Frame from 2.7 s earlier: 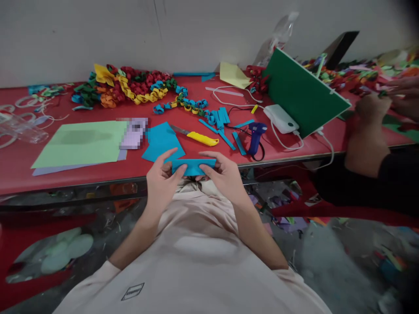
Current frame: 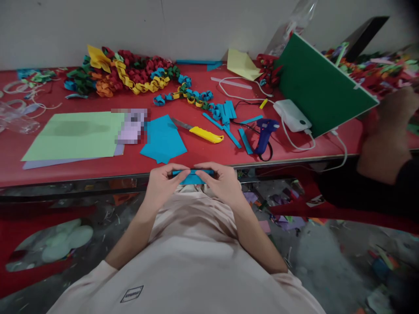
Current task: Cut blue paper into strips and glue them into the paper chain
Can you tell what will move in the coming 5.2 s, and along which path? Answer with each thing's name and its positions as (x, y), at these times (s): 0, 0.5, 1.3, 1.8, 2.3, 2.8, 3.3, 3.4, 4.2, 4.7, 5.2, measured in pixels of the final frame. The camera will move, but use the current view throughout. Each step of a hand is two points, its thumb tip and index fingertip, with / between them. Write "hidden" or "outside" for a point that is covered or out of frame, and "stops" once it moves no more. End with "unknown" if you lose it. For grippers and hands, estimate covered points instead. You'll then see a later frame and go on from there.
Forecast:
blue paper folded into a strip: (192, 177) (195, 178) (194, 173) (196, 171) (196, 171) (195, 174) (195, 173) (195, 176) (196, 167) (192, 177) (193, 158)
left hand: (190, 170)/(188, 170) (190, 186)/(194, 178) (193, 182)/(183, 165) (194, 171)/(188, 162) (192, 169)/(191, 167) (190, 173)/(194, 171) (195, 173)/(192, 172) (194, 173)/(191, 175) (132, 149)/(129, 140) (189, 178)/(190, 178) (181, 160)/(183, 157)
right hand: (197, 170)/(194, 168) (199, 173)/(195, 172) (205, 170)/(198, 167) (203, 173)/(197, 169) (202, 171)/(198, 167) (203, 174)/(196, 172) (200, 174)/(196, 169) (198, 175)/(195, 176) (206, 168)/(203, 177) (193, 177)/(191, 180) (198, 158)/(196, 157)

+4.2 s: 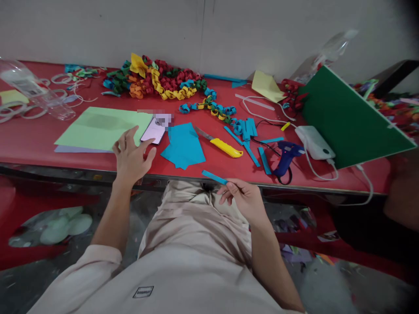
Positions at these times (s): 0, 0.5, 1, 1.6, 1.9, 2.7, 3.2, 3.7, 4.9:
blue paper folded into a strip: (216, 179) (210, 187) (214, 169) (211, 165) (208, 164) (233, 161) stops
dark blue glue gun: (287, 154) (287, 154) (287, 154) (287, 154) (287, 154) (309, 162) (257, 173) (254, 172) (268, 172)
left hand: (156, 150)/(154, 141) (207, 188)/(207, 188) (202, 169)/(203, 166) (203, 166)/(204, 166) (196, 165)/(202, 162) (222, 165)/(227, 165) stops
right hand: (227, 181)/(221, 190) (212, 188)/(208, 191) (220, 170)/(216, 168) (221, 162)/(217, 159) (240, 145)/(235, 141) (293, 163)/(286, 167) (249, 178)/(258, 188) (246, 178)/(263, 191) (261, 177)/(259, 187)

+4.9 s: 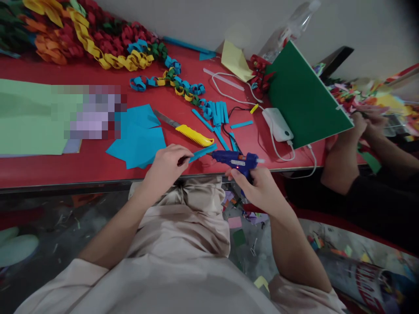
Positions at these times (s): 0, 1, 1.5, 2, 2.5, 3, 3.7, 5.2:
dark blue glue gun: (238, 162) (233, 164) (232, 164) (239, 164) (236, 164) (232, 161) (232, 159) (255, 145)
left hand: (187, 159)/(193, 159) (187, 160)/(193, 158) (188, 159)/(194, 158) (187, 159)/(193, 158) (188, 159)/(193, 159) (187, 159)/(194, 158) (186, 159)/(194, 158) (187, 170)/(196, 159)
right hand: (232, 169)/(231, 178) (228, 172)/(226, 180) (226, 171)/(225, 181) (233, 171)/(229, 179) (231, 171)/(229, 181) (227, 168)/(227, 181) (226, 165)/(226, 180) (223, 165)/(210, 154)

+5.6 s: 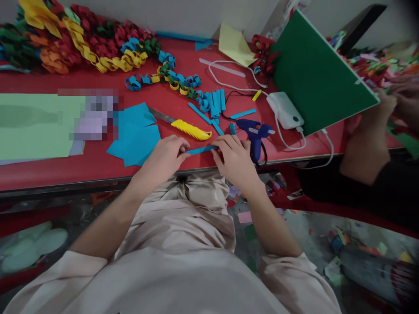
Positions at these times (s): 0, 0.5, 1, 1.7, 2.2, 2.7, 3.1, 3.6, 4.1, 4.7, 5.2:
blue paper folded into a strip: (200, 150) (195, 147) (195, 148) (192, 149) (193, 150) (190, 167) (196, 163) (194, 165) (188, 173) (215, 124) (201, 125)
blue paper square: (141, 144) (141, 144) (141, 144) (141, 144) (141, 144) (141, 144) (141, 144) (141, 144) (141, 144) (141, 143) (127, 158)
left hand: (188, 154)/(188, 150) (181, 152)/(186, 149) (173, 159)/(184, 150) (182, 151)/(184, 146) (182, 153)/(186, 152) (181, 171)/(195, 169) (180, 179)/(193, 178) (176, 178)/(187, 176) (173, 179)/(181, 179) (153, 174)/(149, 149) (120, 168)/(124, 169)
right hand: (215, 150)/(211, 146) (209, 148)/(205, 148) (223, 156)/(209, 148) (205, 151)/(201, 147) (207, 150)/(203, 149) (199, 163)/(195, 165) (208, 172)/(202, 177) (214, 178)/(211, 179) (200, 168)/(192, 166) (222, 114)/(222, 109) (203, 121)/(199, 118)

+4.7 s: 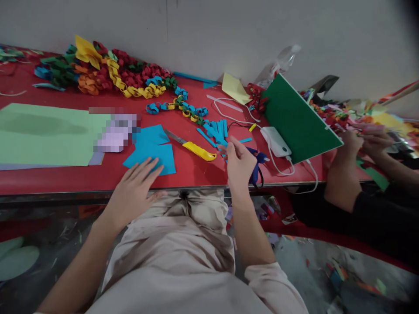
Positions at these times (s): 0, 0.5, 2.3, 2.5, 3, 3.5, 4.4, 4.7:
blue paper folded into a strip: (221, 148) (208, 148) (212, 150) stops
blue paper square: (157, 159) (145, 172) (183, 181) (184, 182) (183, 179) (181, 182) (186, 133) (188, 58)
left hand: (165, 188)/(165, 165) (138, 180)/(144, 182) (168, 167)/(176, 167) (178, 171)/(178, 165) (180, 172)/(176, 163) (176, 168)/(170, 173) (188, 122)/(183, 117) (202, 23)/(189, 35)
right hand: (230, 142)/(228, 137) (211, 145)/(208, 142) (198, 173)/(187, 166) (196, 173)/(187, 164) (198, 171)/(188, 164) (190, 170)/(186, 167) (194, 123)/(193, 120) (196, 43)/(197, 50)

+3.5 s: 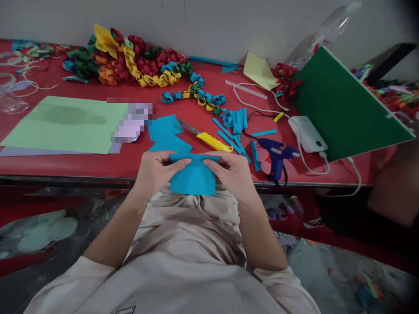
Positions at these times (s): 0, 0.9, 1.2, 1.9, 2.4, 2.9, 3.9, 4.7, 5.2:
blue paper square: (194, 174) (201, 121) (207, 22) (205, 25) (206, 14) (202, 9) outside outside outside
left hand: (189, 159)/(183, 164) (203, 108)/(198, 103) outside outside/(200, 12) outside outside outside outside outside
right hand: (204, 162)/(200, 159) (210, 110)/(209, 106) (219, 2)/(219, 14) outside/(213, 14) outside outside outside outside outside

